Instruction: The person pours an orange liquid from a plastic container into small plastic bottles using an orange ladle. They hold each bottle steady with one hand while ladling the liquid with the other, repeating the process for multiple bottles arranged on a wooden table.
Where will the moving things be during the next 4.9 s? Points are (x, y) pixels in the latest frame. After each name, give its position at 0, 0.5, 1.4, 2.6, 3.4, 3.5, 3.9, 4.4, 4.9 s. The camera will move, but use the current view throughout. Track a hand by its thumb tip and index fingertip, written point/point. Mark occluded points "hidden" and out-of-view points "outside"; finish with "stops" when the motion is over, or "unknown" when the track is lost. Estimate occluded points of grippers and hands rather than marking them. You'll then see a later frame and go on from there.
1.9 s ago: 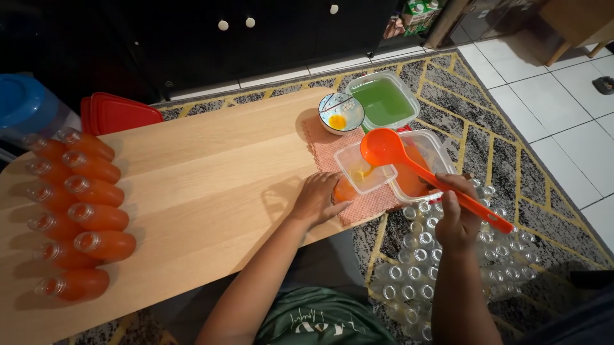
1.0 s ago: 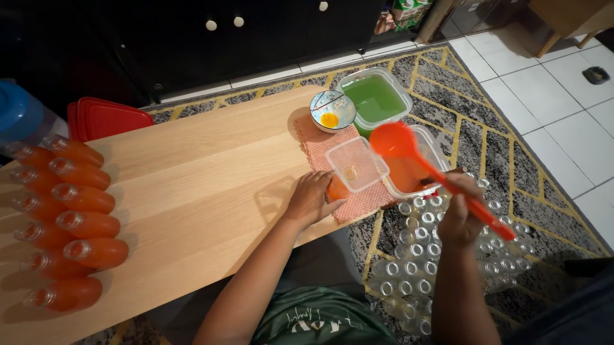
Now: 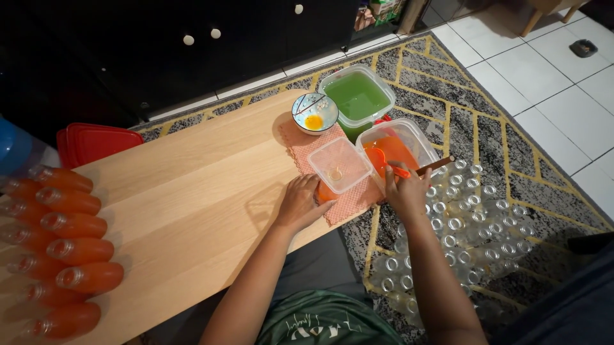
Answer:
orange plastic ladle: (388, 166) (402, 159) (411, 163) (422, 156) (390, 169) (390, 172) (387, 179) (410, 168) (411, 161)
right hand: (386, 170)/(388, 165) (409, 163)/(406, 161) (426, 162)/(415, 160) (455, 159)/(434, 155) (413, 185)/(400, 172) (411, 189)/(400, 175) (406, 199)/(396, 187) (437, 192)/(427, 180) (413, 171)/(413, 163)

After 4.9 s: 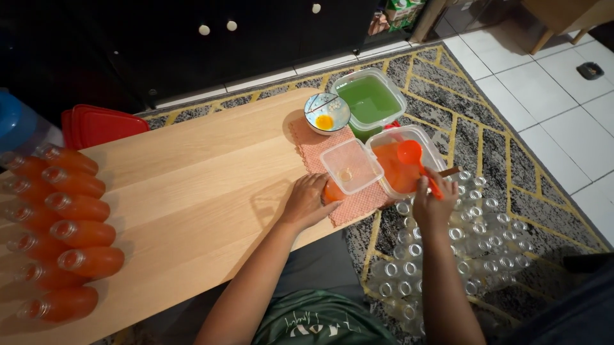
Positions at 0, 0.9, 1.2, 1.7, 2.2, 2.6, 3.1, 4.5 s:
orange plastic ladle: (421, 168) (405, 175) (417, 169) (416, 174) (427, 169) (451, 164) (417, 171) (421, 168)
right hand: (422, 178)/(422, 169) (413, 180)/(407, 177) (428, 178)/(423, 171) (431, 178)/(422, 173) (448, 173)/(434, 169) (487, 172)/(464, 166) (445, 185)/(427, 172) (423, 175)/(424, 169)

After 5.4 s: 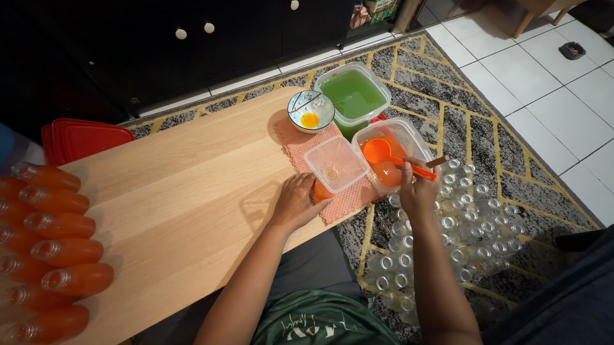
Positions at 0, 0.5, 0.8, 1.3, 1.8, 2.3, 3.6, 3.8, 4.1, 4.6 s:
orange plastic ladle: (396, 160) (405, 164) (406, 164) (420, 155) (417, 157) (387, 173) (408, 164) (401, 168) (391, 169) (407, 162)
right hand: (407, 165)/(403, 162) (419, 166)/(410, 164) (423, 165)/(412, 163) (440, 157)/(424, 154) (445, 163)/(425, 155) (406, 189)/(396, 178) (409, 169)/(412, 164) (400, 171)/(402, 167) (396, 171)/(394, 169) (416, 167)/(412, 164)

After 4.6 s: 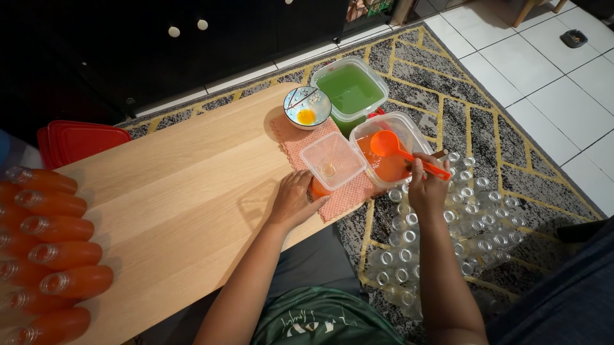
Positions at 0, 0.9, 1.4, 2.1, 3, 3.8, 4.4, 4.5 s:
orange plastic ladle: (407, 156) (431, 145) (395, 166) (374, 183) (410, 155) (403, 158) (409, 161) (412, 160)
right hand: (415, 161)/(412, 158) (463, 149)/(444, 145) (421, 179)/(408, 171) (390, 202)/(383, 196) (415, 163)/(415, 157) (413, 164)/(409, 160) (427, 163)/(418, 161) (428, 161)/(419, 159)

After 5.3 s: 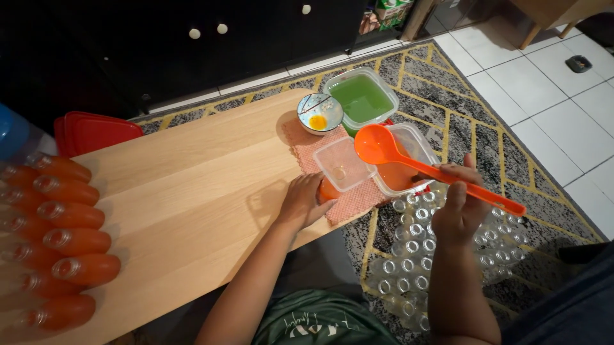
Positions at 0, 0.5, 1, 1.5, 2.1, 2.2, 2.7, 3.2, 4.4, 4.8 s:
orange plastic ladle: (427, 171) (398, 179) (412, 174) (416, 165) (394, 173) (397, 171) (411, 168) (423, 168) (389, 179) (398, 178)
right hand: (461, 184)/(442, 173) (419, 199)/(409, 185) (441, 196)/(428, 184) (420, 171)/(420, 166) (398, 175)/(397, 172) (403, 173)/(400, 171) (428, 170)/(420, 168) (441, 166)/(428, 165) (409, 194)/(401, 185) (421, 197)/(409, 186)

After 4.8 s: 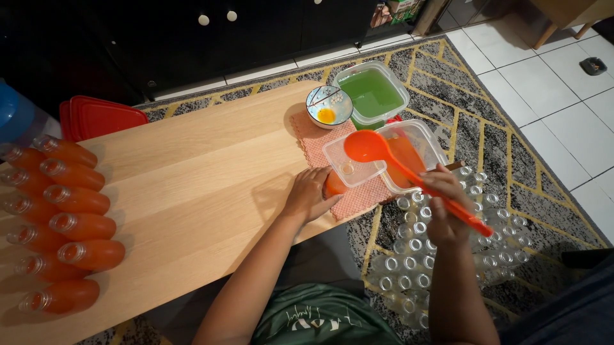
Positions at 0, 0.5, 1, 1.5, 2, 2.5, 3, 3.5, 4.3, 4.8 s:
orange plastic ladle: (410, 175) (428, 162) (413, 170) (411, 169) (422, 167) (426, 169) (429, 171) (431, 169) (443, 165) (457, 158)
right hand: (432, 195)/(420, 183) (434, 169)/(431, 164) (412, 172)/(413, 169) (421, 173)/(417, 169) (437, 170)/(431, 167) (443, 169)/(433, 167) (449, 171)/(438, 169) (451, 171)/(440, 169) (467, 170)/(453, 168) (495, 161)/(474, 157)

